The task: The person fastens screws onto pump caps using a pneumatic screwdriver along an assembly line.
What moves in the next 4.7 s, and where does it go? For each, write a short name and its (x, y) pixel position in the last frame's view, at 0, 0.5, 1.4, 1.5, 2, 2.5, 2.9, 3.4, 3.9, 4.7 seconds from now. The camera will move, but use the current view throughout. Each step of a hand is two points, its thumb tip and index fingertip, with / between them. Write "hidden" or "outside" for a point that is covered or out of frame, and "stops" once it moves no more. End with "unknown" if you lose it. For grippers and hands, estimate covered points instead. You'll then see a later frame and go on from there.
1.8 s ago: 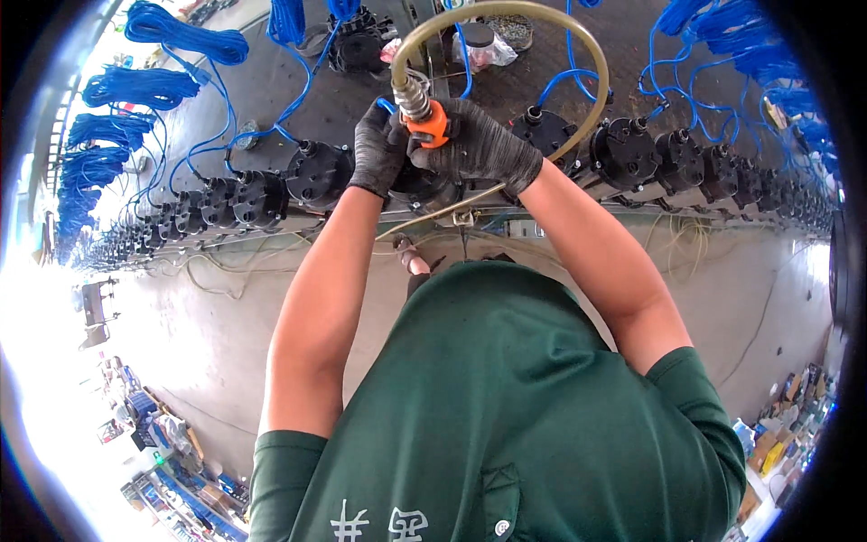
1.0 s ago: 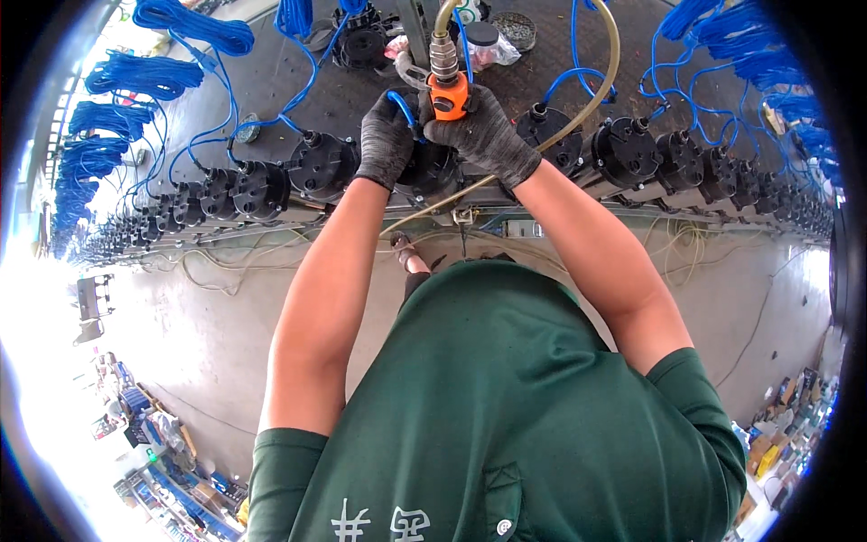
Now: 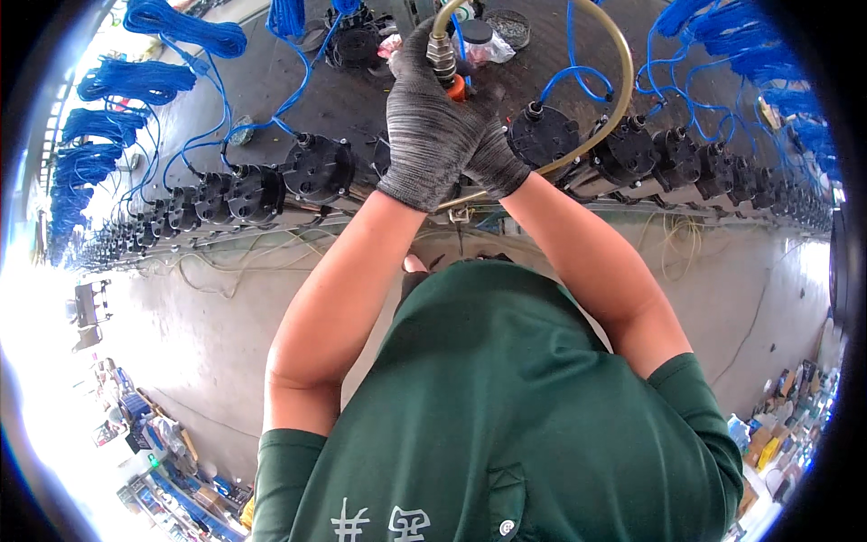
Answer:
orange pneumatic screwdriver: (451, 88) (451, 85) (454, 92) (451, 90) (439, 92) (442, 91) (440, 92) (439, 85) (442, 88) (434, 87)
left hand: (495, 92)/(440, 40) (471, 103)/(456, 51) (477, 113)/(457, 68) (476, 112)/(456, 65) (473, 95)/(446, 58) (478, 95)/(448, 59) (478, 89)/(449, 62) (466, 100)/(448, 55) (465, 103)/(446, 55) (470, 92)/(446, 53)
right hand: (455, 79)/(425, 73) (429, 111)/(416, 85) (441, 112)/(424, 89) (445, 96)/(426, 88) (428, 101)/(411, 88) (440, 115)/(416, 94) (422, 110)/(407, 95) (422, 111)/(408, 85) (421, 121)/(414, 81) (435, 93)/(413, 80)

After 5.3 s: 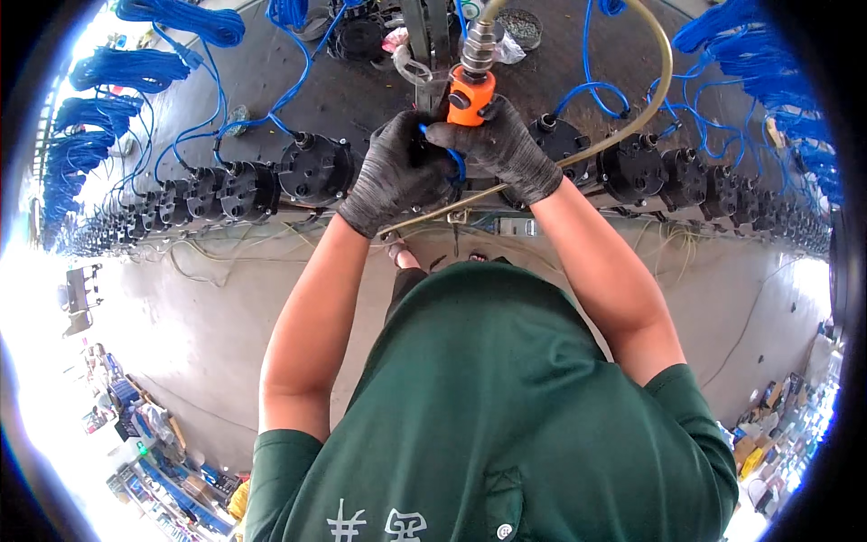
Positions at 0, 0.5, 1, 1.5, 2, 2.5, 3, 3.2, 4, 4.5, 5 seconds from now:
orange pneumatic screwdriver: (469, 99) (477, 113) (437, 115) (442, 120) (443, 110) (447, 106) (448, 105) (453, 105) (555, 108) stops
steel pump with black cap and blue cable: (433, 176) (433, 176) (433, 176) (433, 176) (433, 176) (433, 176) (433, 176) (433, 176) (414, 138) (406, 113) (430, 149)
left hand: (441, 156)/(432, 124) (384, 104)/(384, 94) (400, 119)/(398, 118) (400, 117)/(396, 118) (420, 119)/(397, 123) (419, 118)/(395, 124) (419, 119)/(394, 125) (423, 119)/(397, 124) (396, 87)/(401, 78) (394, 61)/(393, 62) (409, 111)/(400, 104)
right hand: (430, 142)/(427, 100) (437, 151)/(440, 105) (415, 153)/(409, 112) (419, 156)/(415, 119) (419, 149)/(416, 111) (421, 149)/(417, 109) (420, 149)/(418, 110) (424, 149)/(423, 109) (537, 115)/(524, 96) stops

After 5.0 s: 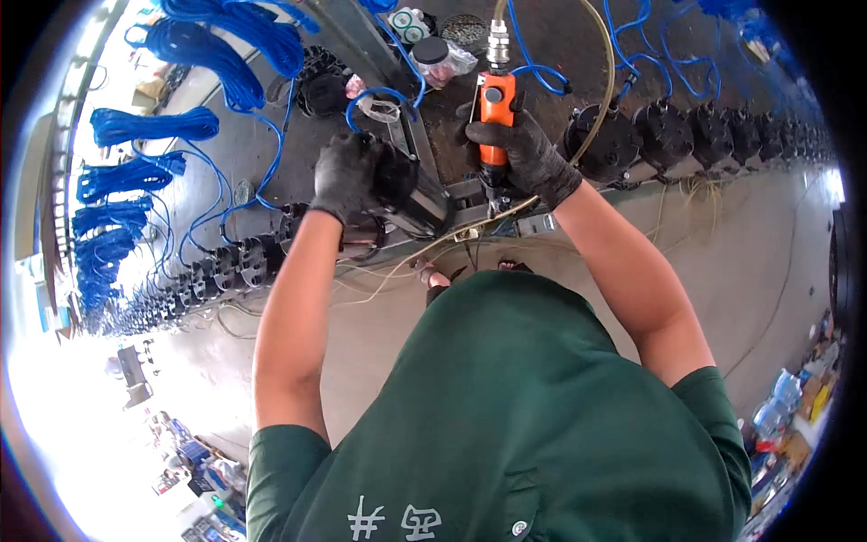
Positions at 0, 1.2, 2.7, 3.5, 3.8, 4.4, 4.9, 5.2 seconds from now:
orange pneumatic screwdriver: (496, 115) (440, 183) (376, 189) (370, 210) (375, 200) (332, 192) (331, 200) (326, 199)
steel pump with black cap and blue cable: (398, 187) (284, 248) stops
left hand: (375, 155)/(366, 149) (444, 227)/(437, 216) (448, 225)/(436, 206) (402, 208)/(406, 183) (370, 215)/(353, 186) (353, 199)/(320, 154) (349, 214)/(330, 165) (337, 218)/(329, 173)
right hand: (471, 132)/(464, 114) (414, 205)/(413, 153) (356, 227)/(358, 206) (351, 229)/(348, 208) (354, 222)/(356, 194) (328, 190)/(316, 166) (320, 217)/(307, 162) (317, 197)/(312, 154)

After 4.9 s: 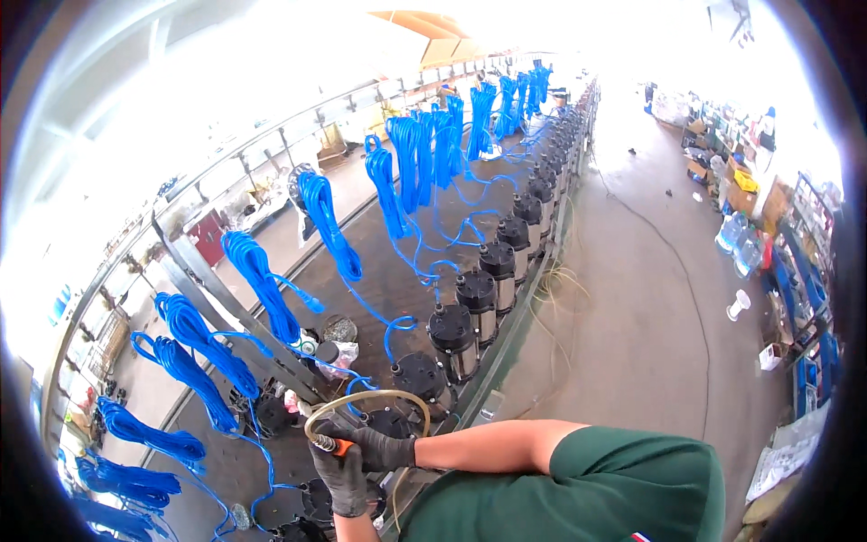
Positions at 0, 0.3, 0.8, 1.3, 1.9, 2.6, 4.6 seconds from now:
orange pneumatic screwdriver: (339, 447) (336, 447) (338, 459) (340, 467) (343, 453) (355, 449) (330, 458)
left hand: (355, 446)/(328, 425) (351, 447)/(331, 428) (352, 458)/(331, 444) (353, 460)/(333, 447) (353, 455)/(332, 435) (392, 457)/(384, 447) (376, 473)/(378, 459)
right hand: (336, 466)/(311, 432) (329, 450)/(310, 428) (336, 461)/(313, 452) (337, 453)/(319, 455) (338, 450)/(319, 443) (354, 470)/(339, 454) (346, 466)/(331, 456)

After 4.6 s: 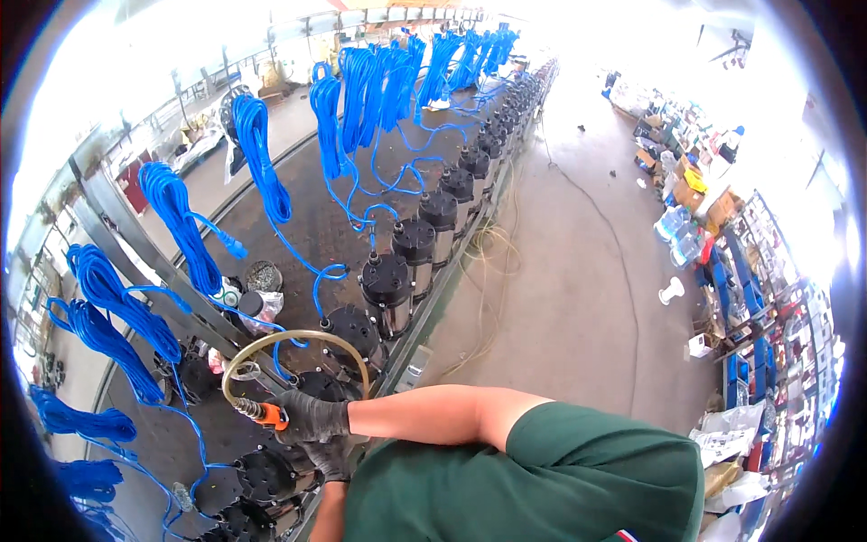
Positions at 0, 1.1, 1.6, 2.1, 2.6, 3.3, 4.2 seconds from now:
orange pneumatic screwdriver: (271, 416) (286, 405) (299, 397) (299, 387) stops
left hand: (314, 428)/(316, 412) (293, 405)/(306, 391) (328, 403)/(311, 382) (350, 406)/(313, 378) (327, 399)/(309, 378) (316, 393)/(313, 378) (316, 397)/(314, 376)
right hand: (288, 425)/(272, 413) (290, 427)/(271, 411) (300, 426)/(283, 407) stops

